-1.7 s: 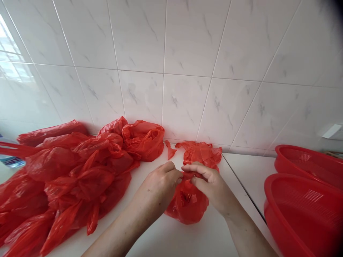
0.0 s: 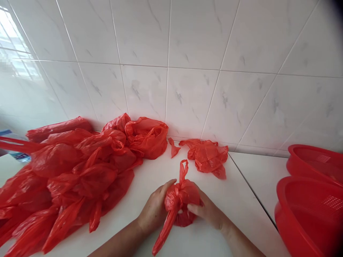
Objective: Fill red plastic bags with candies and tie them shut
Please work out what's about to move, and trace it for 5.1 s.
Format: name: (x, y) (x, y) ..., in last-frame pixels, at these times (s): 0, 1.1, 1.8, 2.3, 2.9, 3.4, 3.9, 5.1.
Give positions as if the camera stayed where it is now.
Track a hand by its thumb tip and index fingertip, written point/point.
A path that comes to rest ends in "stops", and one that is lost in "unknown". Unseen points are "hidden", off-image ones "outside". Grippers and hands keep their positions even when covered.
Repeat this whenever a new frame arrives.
red plastic bag: (182, 201) (181, 204) (121, 173) (104, 158) (86, 142) stops
red plastic bag: (208, 156) (208, 156) (208, 156) (208, 156) (207, 163) (180, 178) (170, 170) (187, 177)
left hand: (180, 207)/(177, 183) (169, 199)/(167, 176) (104, 178)/(112, 163) unknown
right hand: (187, 204)/(180, 189) (207, 177)/(196, 178) (200, 183)/(195, 182) (196, 182)/(195, 180) (210, 176)/(207, 176) (188, 208)/(182, 207) (202, 180)/(204, 166) (214, 170)/(211, 165)

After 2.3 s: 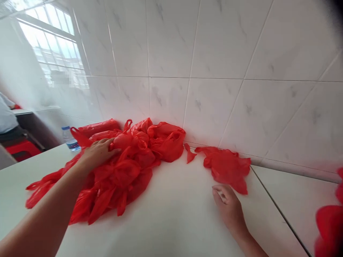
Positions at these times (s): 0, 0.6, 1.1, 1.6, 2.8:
red plastic bag: (134, 153) (122, 139) stops
red plastic bag: (227, 166) (224, 171) (195, 179) (187, 171) (204, 180)
right hand: (213, 190)/(212, 188) (229, 187)/(226, 186) (204, 215)/(198, 212) (220, 189)/(223, 176) (234, 180)/(230, 175)

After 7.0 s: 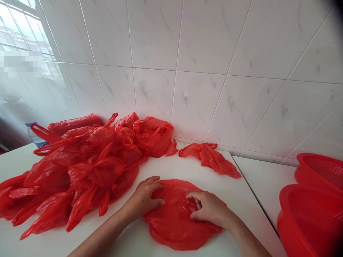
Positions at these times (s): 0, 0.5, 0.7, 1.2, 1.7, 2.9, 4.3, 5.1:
red plastic bag: (180, 214) (187, 214) stops
left hand: (161, 201)/(164, 191) (158, 184)/(161, 179) (155, 180)/(158, 179) (155, 179)/(157, 179) (159, 175)/(159, 178) (158, 175)/(159, 178) (157, 178)/(157, 182) (159, 176)/(159, 179)
right hand: (194, 218)/(186, 204) (214, 175)/(215, 183) (223, 173)/(218, 179) (223, 172)/(218, 178) (221, 171)/(216, 178) stops

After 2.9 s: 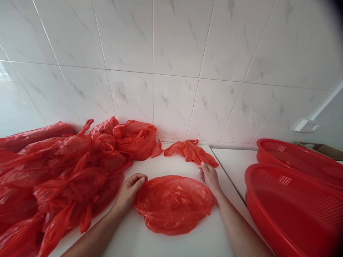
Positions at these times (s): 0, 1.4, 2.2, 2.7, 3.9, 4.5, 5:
left hand: (144, 178)/(146, 180) (143, 181)/(145, 185) (146, 178)/(146, 182) (145, 176)/(145, 179) (146, 176)/(146, 180) (151, 179)/(151, 183) (141, 175)/(149, 178)

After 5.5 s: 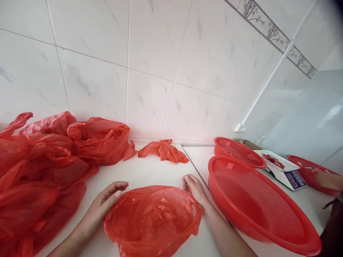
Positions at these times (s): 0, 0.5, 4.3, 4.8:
left hand: (122, 191)/(127, 187) (133, 205)/(136, 196) (120, 186)/(117, 182) (120, 185)/(118, 183)
right hand: (186, 175)/(183, 181) (205, 202)/(200, 201) unknown

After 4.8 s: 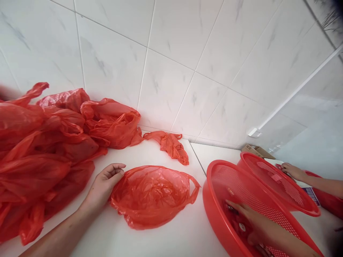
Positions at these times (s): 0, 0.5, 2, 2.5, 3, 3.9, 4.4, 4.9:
red plastic bag: (153, 196) (153, 196) (153, 196) (153, 196) (153, 196) (153, 196) (154, 198) (165, 203)
handful of wrapped candies: hidden (242, 195) (154, 191) (154, 191) (154, 191) (154, 191) (154, 191) hidden
handful of wrapped candies: (264, 251) (264, 251) hidden hidden (234, 166) (158, 192) (158, 192) hidden
left hand: (128, 171)/(126, 168) (129, 171)/(126, 168) (131, 172)/(128, 169) (131, 173)/(128, 169) (130, 171)/(128, 169) (128, 172)/(128, 169) (126, 174)/(125, 167) (122, 150)/(119, 140)

